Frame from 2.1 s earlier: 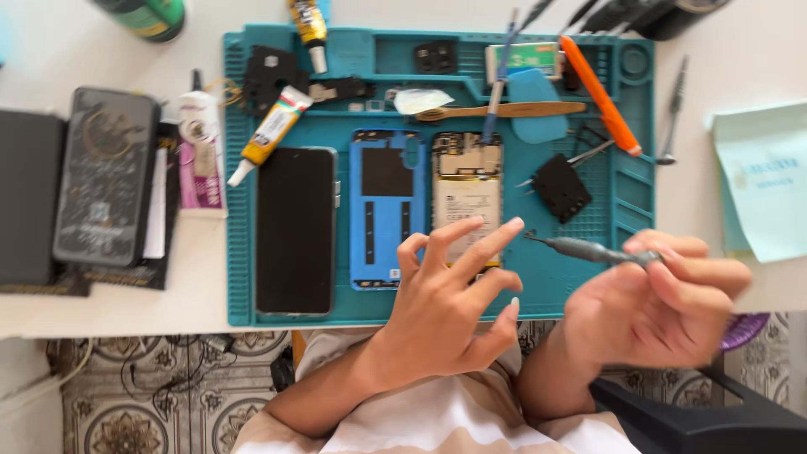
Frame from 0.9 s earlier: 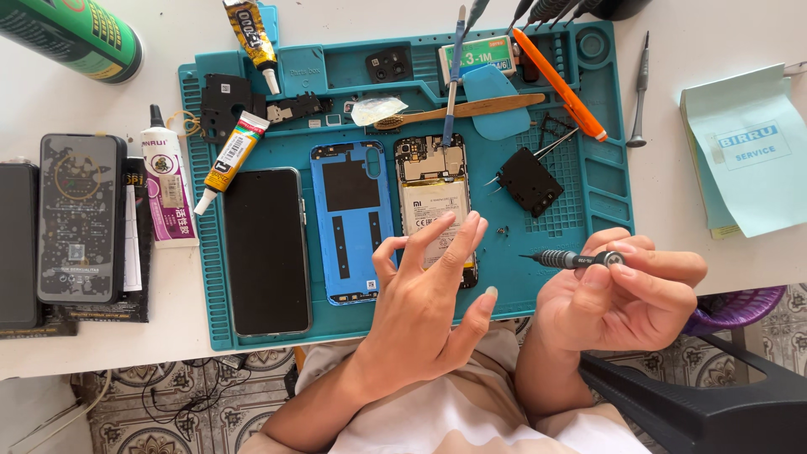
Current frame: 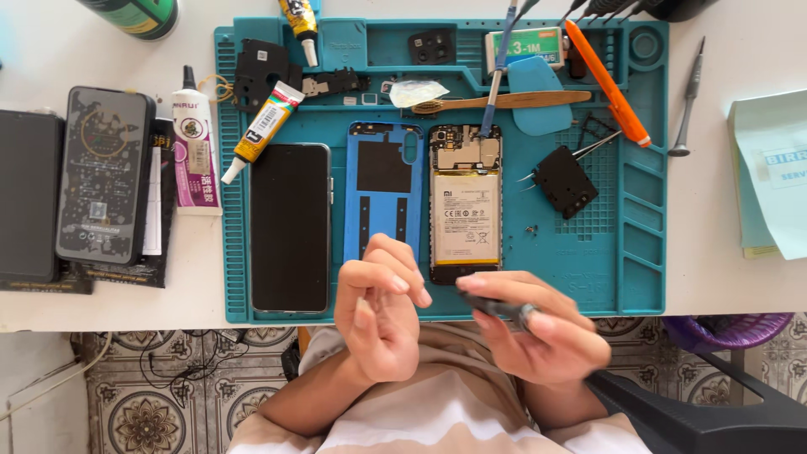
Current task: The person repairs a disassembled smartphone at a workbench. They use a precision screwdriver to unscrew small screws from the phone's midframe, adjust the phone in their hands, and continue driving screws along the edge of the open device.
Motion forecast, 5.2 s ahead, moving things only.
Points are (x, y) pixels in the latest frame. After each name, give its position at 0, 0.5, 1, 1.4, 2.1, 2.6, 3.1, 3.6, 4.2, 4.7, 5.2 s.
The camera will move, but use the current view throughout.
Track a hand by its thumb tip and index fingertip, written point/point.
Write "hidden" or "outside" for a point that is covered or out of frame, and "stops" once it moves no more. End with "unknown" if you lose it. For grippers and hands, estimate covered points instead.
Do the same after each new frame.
dark grey precision screwdriver: (499, 309) (472, 280) (466, 295) (446, 305) (460, 311) (455, 300) (456, 306) (433, 331) (426, 339) (440, 317) (458, 275)
left hand: (360, 304)/(398, 287) (373, 305)/(409, 291) (376, 307)/(414, 294) (380, 306)/(413, 298) (391, 298)/(418, 292) (398, 287)/(420, 281) (399, 291)/(423, 283) (398, 295)/(419, 284) (376, 303)/(393, 290) (379, 300)/(396, 293) (393, 298)/(418, 290)
right hand: (477, 303)/(542, 298) (461, 294)/(503, 272) (443, 295)/(482, 293) (426, 303)/(443, 317) (436, 302)/(460, 316) (429, 297)/(468, 309) (430, 305)/(468, 321) (413, 343)/(432, 349) (417, 337)/(417, 375) (424, 311)/(429, 334) (450, 282)/(479, 264)

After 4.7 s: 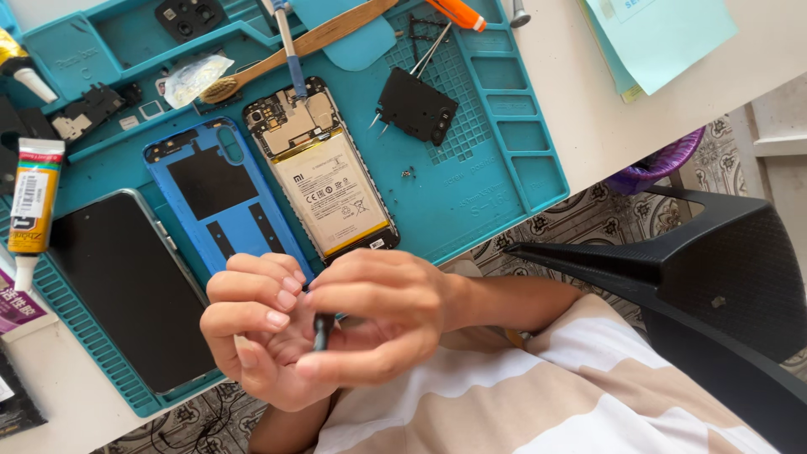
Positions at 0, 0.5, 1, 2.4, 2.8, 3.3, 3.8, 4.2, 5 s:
dark grey precision screwdriver: (322, 330) (327, 272) (342, 245) (351, 321) (343, 301) (348, 306) (358, 275) (354, 279) (350, 286)
left hand: (247, 345)/(279, 319) (252, 341)/(293, 308) (265, 331)/(302, 302) (284, 314)/(301, 287) (260, 317)/(275, 306) (253, 362)/(291, 328) (253, 358)/(292, 330) (252, 356)/(293, 326) (250, 349)/(293, 324)
right hand: (310, 327)/(302, 365) (334, 277)/(329, 258) (348, 262)/(357, 224) (357, 337)/(356, 340) (340, 309)/(347, 305) (365, 319)/(379, 319) (383, 282)/(394, 269) (373, 285)/(384, 275) (342, 287)/(360, 279)

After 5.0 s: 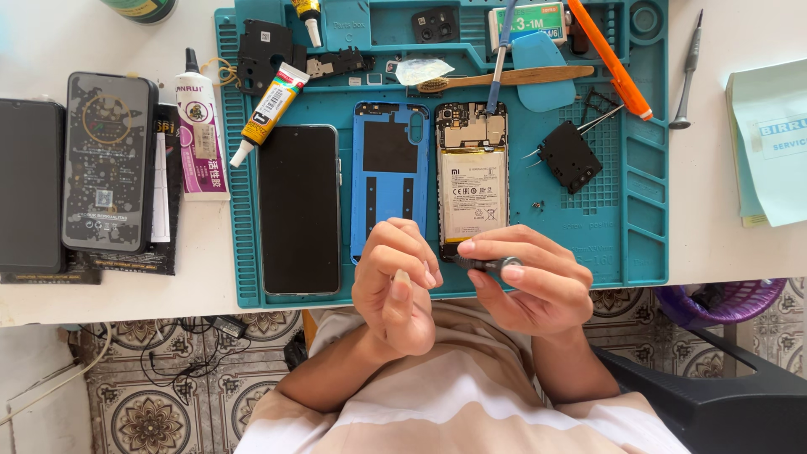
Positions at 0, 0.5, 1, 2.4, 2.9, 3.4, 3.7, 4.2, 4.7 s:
dark grey precision screwdriver: (488, 265) (486, 264) (479, 270) (478, 263) (471, 265) (478, 273) (476, 272) (594, 230) (607, 222)
left hand: (400, 277)/(425, 276) (400, 277)/(425, 276) (401, 278)/(424, 279) (407, 275)/(427, 276) (428, 263)/(439, 258) (429, 264)/(436, 257) (415, 265)/(422, 262) (515, 301)/(505, 270) (556, 299)/(535, 229)
right hand: (469, 266)/(514, 258) (468, 266)/(509, 257) (453, 277)/(491, 264) (458, 268)/(494, 258) (442, 275)/(477, 275) (486, 278)/(497, 276) (482, 277)/(494, 277) (635, 250)/(651, 224) (650, 237)/(667, 220)

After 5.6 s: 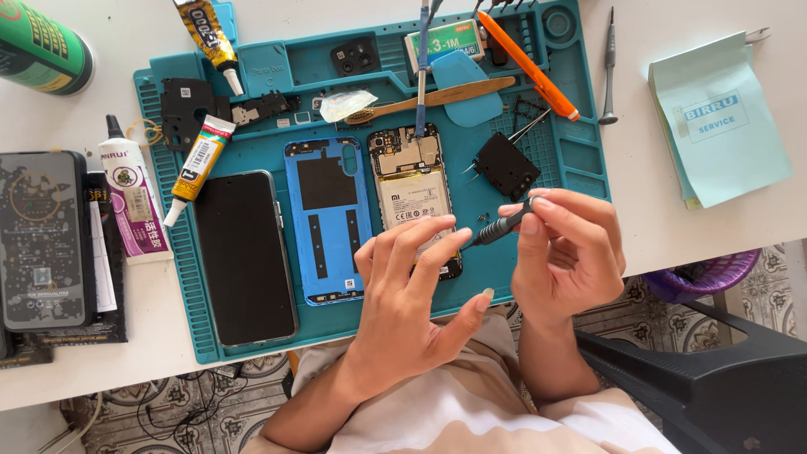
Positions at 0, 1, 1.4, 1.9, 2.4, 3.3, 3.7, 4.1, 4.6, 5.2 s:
dark grey precision screwdriver: (502, 227) (544, 203) (557, 213) (566, 202) (581, 194) (475, 261) (530, 214) (540, 193) (577, 207) (491, 173)
black plastic motherboard cover: (506, 165) (506, 165) (506, 165) (506, 165) (506, 165) (506, 165) (506, 165) (508, 164) (509, 179) (426, 161)
left hand: (485, 298)/(462, 233) (521, 293)/(493, 221) (520, 297)/(495, 220) (476, 285)/(463, 227) (423, 334)/(400, 355) (422, 332)/(389, 358) (428, 327)/(398, 356) (428, 328)/(397, 357) (456, 313)/(437, 322) (494, 301)/(456, 240)
right hand: (532, 211)/(544, 202) (584, 200)/(594, 195) (602, 215)/(613, 209) (574, 192)/(591, 188) (524, 176)/(565, 142) (445, 253)/(441, 241) (503, 210)/(513, 200) (502, 190)/(533, 149) (528, 168)/(539, 154) (453, 157)/(475, 159)

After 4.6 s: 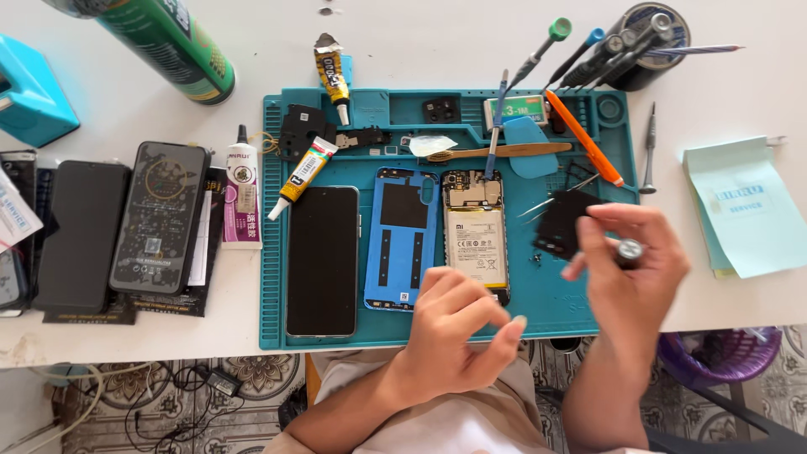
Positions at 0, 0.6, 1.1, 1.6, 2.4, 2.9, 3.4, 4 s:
dark grey precision screwdriver: (627, 252) (548, 217) (534, 222) (519, 227) (516, 227) (515, 222) (512, 219) (508, 215)
black plastic motherboard cover: (566, 223) (490, 200) (483, 198) (472, 194) stops
left hand: (515, 327)/(495, 335) (546, 325)/(516, 267) (547, 321)/(512, 259) (543, 311)/(507, 253) (540, 308)/(500, 243) stops
right hand: (585, 216)/(596, 205) (517, 199)/(534, 204) (502, 218)/(506, 190) (495, 227)/(492, 199) (496, 226)/(495, 194) (493, 220)/(497, 187) (494, 216)/(498, 199) (490, 214)/(488, 189)

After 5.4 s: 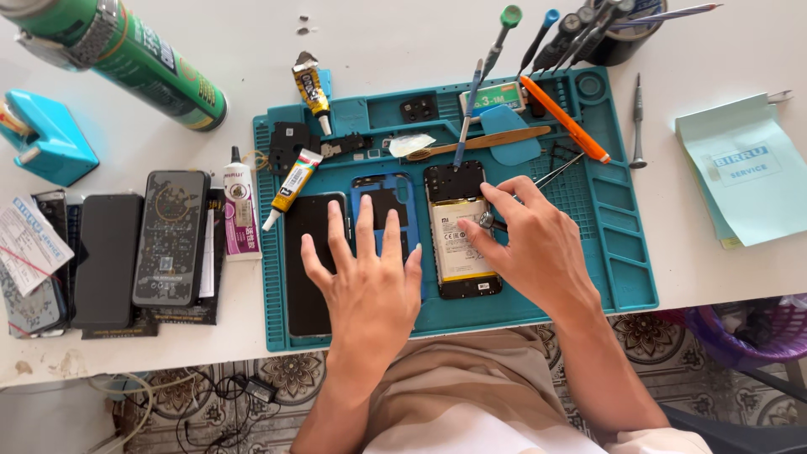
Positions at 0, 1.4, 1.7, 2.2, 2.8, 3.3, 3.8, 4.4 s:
dark grey precision screwdriver: (492, 223) (510, 258) (479, 292) (524, 248) (511, 253) (553, 234) (527, 240) (519, 278)
opened smartphone with exposed battery: (463, 230) (463, 226) (424, 254) (467, 300) (468, 310) (479, 291) (473, 296) (412, 281)
black plastic motherboard cover: (454, 182) (433, 180) (390, 209) (445, 254) (451, 273) (482, 240) (472, 251) (385, 236)
left hand: (417, 253)/(392, 215) (430, 235)/(404, 208) (405, 228)/(396, 221) (452, 261)/(446, 252) (456, 270)/(450, 272) (458, 297)/(476, 265) (453, 278)/(466, 270) (366, 283)/(427, 228)
right hand: (465, 225)/(489, 188) (472, 295)/(503, 205) (448, 338)/(466, 237) (478, 238)/(484, 251) (469, 243)/(480, 259) (524, 210)/(512, 238) (490, 243)/(492, 250) (531, 283)/(510, 270)

